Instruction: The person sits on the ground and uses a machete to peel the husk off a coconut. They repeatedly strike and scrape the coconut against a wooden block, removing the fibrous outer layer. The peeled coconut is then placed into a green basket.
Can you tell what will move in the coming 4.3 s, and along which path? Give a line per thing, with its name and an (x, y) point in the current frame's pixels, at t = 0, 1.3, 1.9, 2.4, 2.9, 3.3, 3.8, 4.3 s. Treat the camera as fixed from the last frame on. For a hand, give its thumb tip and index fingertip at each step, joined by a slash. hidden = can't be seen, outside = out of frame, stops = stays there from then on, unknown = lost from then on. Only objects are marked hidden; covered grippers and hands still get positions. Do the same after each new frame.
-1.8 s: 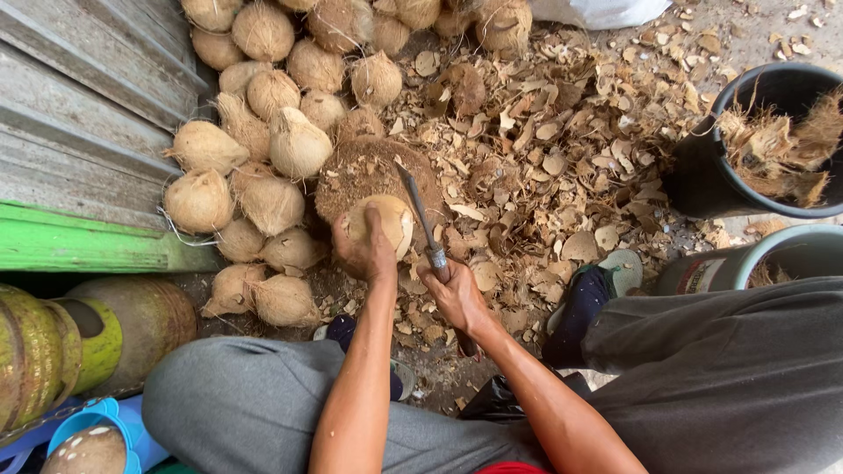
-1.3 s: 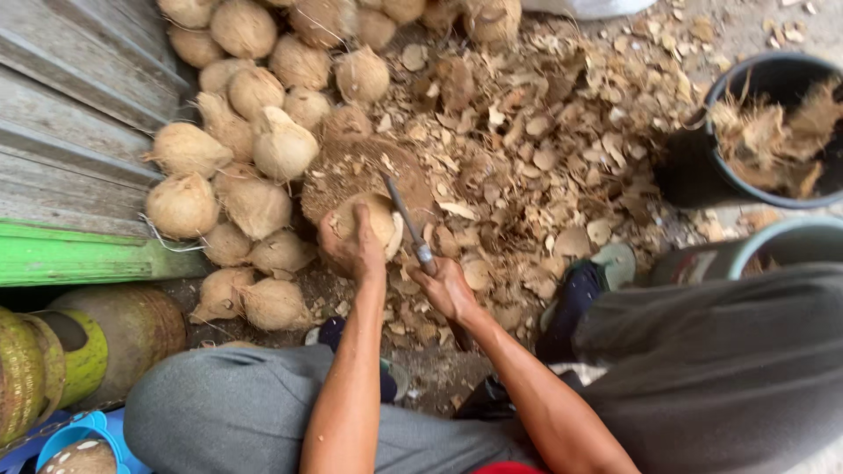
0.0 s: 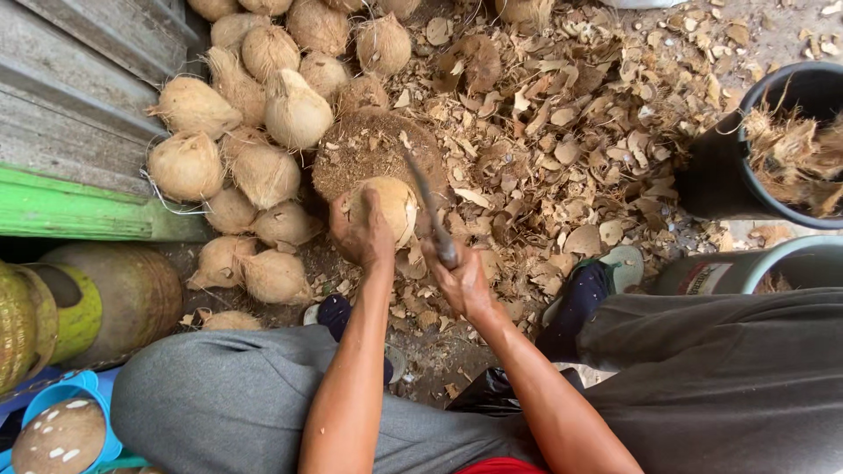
partly shelled coconut: (379, 215) (365, 209) (369, 209) (363, 219) (371, 216) (385, 200) (389, 213) (382, 212)
machete with wooden handle: (443, 240) (425, 236) (442, 225) (434, 230) (431, 244) (427, 235) (432, 238) (457, 229)
left hand: (368, 192)/(357, 200) (354, 186)/(345, 191) (355, 193)/(341, 202) (354, 195)/(338, 202) (357, 193)/(336, 203) (387, 178)/(347, 185) (396, 202)/(355, 203) (380, 194)/(347, 195)
right hand: (428, 246)/(437, 267) (424, 259)/(424, 259) (424, 246)/(433, 263) (424, 254)/(425, 266) (421, 267)/(428, 276) (415, 263)/(428, 277) (423, 261)/(437, 276) (442, 249)/(451, 260)

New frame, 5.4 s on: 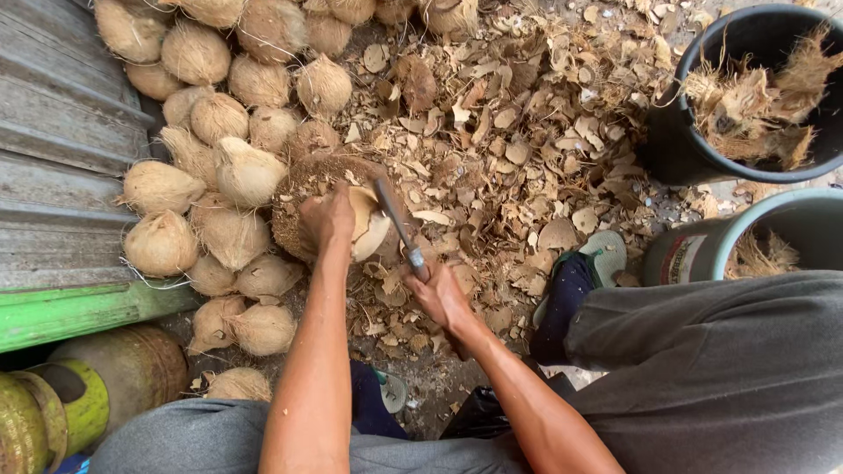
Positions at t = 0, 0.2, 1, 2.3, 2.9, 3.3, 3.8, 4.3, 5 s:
partly shelled coconut: (356, 222) (358, 229) (361, 228) (330, 259) (331, 260) (331, 274) (330, 261) (324, 270) (332, 268)
machete with wooden handle: (414, 255) (436, 238) (420, 252) (399, 273) (396, 277) (417, 283) (401, 267) (385, 284) (402, 279)
left hand: (345, 189)/(328, 210) (344, 194)/(325, 213) (349, 192)/(341, 214) (304, 233)/(297, 242) (304, 231)/(311, 244) (300, 238)/(307, 248) (302, 237)/(302, 246) (298, 243)/(305, 251) (301, 244)/(308, 254)
right hand: (405, 271)/(410, 283) (415, 259)/(426, 281) (411, 263)/(427, 283) (388, 303)/(394, 312) (393, 291)/(395, 303) (416, 284)/(412, 290) (388, 295)/(395, 302) (388, 299)/(390, 298) (390, 296)/(403, 311)

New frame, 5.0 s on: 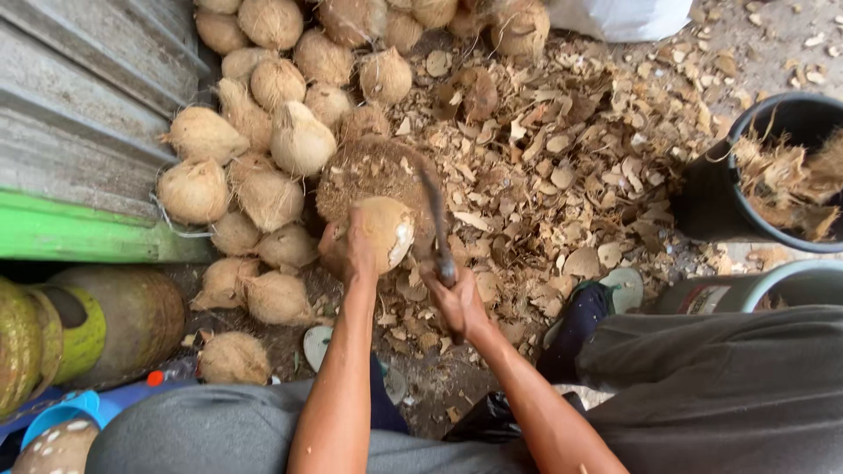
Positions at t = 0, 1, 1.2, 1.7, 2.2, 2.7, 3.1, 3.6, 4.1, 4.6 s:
partly shelled coconut: (377, 234) (373, 234) (376, 231) (369, 230) (366, 228) (392, 234) (391, 241) (362, 253) (369, 232) (373, 223)
machete with wooden handle: (444, 257) (437, 257) (460, 244) (437, 251) (430, 248) (441, 249) (433, 255) (448, 250) (443, 261) (435, 261)
left hand: (353, 205)/(355, 217) (359, 203)/(354, 205) (356, 207)/(352, 211) (352, 203)/(346, 204) (352, 205)/(349, 210) (369, 213)/(351, 216) (374, 238)/(347, 231) (363, 228)/(317, 228) (350, 196)/(347, 200) (353, 195)/(354, 201)

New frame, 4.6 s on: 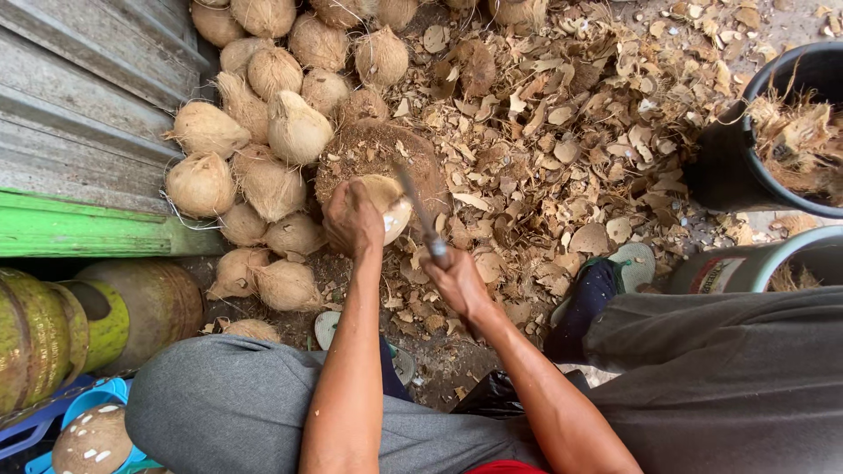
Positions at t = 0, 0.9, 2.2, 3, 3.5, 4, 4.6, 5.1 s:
partly shelled coconut: (375, 211) (383, 208) (368, 224) (370, 228) (367, 231) (367, 237) (371, 226) (369, 223)
machete with wooden handle: (436, 246) (446, 232) (426, 241) (440, 245) (424, 261) (422, 270) (451, 237) (452, 235)
left hand: (355, 183)/(357, 190) (361, 184)/(355, 187) (348, 209)/(347, 209) (341, 202)/(343, 207) (333, 204)/(344, 214) (342, 215)/(342, 222) (349, 189)/(355, 201) (349, 190)/(356, 209)
right hand: (425, 257)/(433, 271) (428, 251)/(436, 263) (421, 272)/(428, 282) (425, 270)/(427, 269) (426, 273)/(432, 286) (420, 280)/(426, 289) (441, 250)/(452, 262) (431, 254)/(436, 262)

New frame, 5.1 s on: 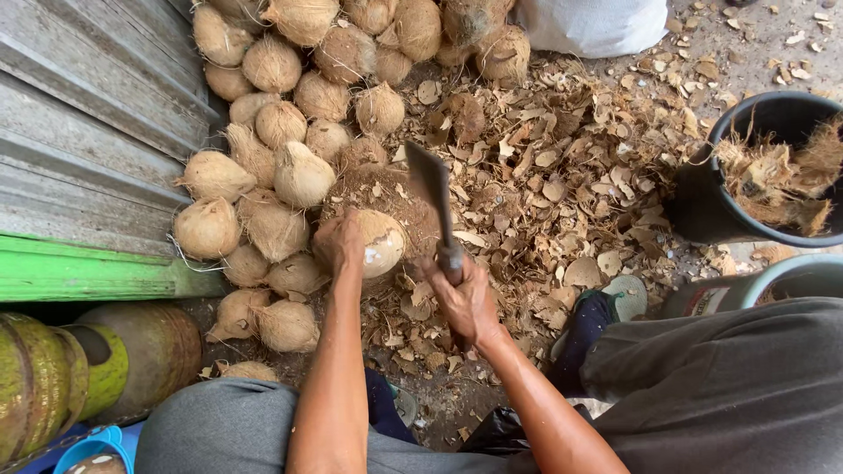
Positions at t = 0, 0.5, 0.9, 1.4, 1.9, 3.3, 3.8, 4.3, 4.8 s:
machete with wooden handle: (449, 250) (449, 259) (436, 269) (429, 269) (430, 277) (442, 264) (434, 268) (441, 253) (428, 279)
left hand: (349, 213)/(356, 230) (354, 213)/(358, 232) (353, 218)/(353, 232) (347, 213)/(349, 224) (361, 219)/(349, 228) (357, 221)/(353, 228) (343, 230)/(343, 239) (344, 224)/(347, 230) (345, 220)/(349, 231)
right hand: (430, 269)/(435, 277) (430, 269)/(432, 292) (426, 276)/(431, 291) (424, 289)/(424, 293) (423, 294)/(431, 300) (429, 274)/(435, 286) (425, 288)/(434, 297) (429, 278)/(432, 288) (423, 278)/(430, 293)

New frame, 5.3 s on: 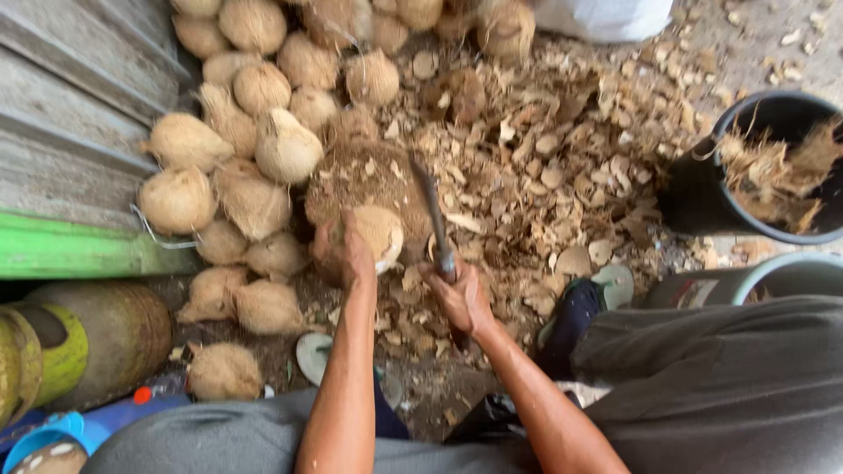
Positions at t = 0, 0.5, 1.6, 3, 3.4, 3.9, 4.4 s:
partly shelled coconut: (366, 241) (367, 245) (359, 243) (358, 242) (345, 257) (351, 256) (361, 254)
machete with wooden handle: (443, 253) (428, 270) (430, 255) (418, 262) (403, 273) (412, 269) (417, 265)
left hand: (350, 214)/(347, 219) (348, 208)/(344, 221) (333, 224)/(335, 232) (335, 213)/(333, 218) (321, 230)/(321, 231) (325, 228)/(327, 234) (353, 226)/(336, 230)
right hand: (425, 273)/(431, 284) (420, 282)/(424, 293) (414, 278)/(418, 284) (406, 273)/(410, 277) (395, 294)/(407, 302) (404, 293)/(411, 301) (409, 283)/(423, 273)

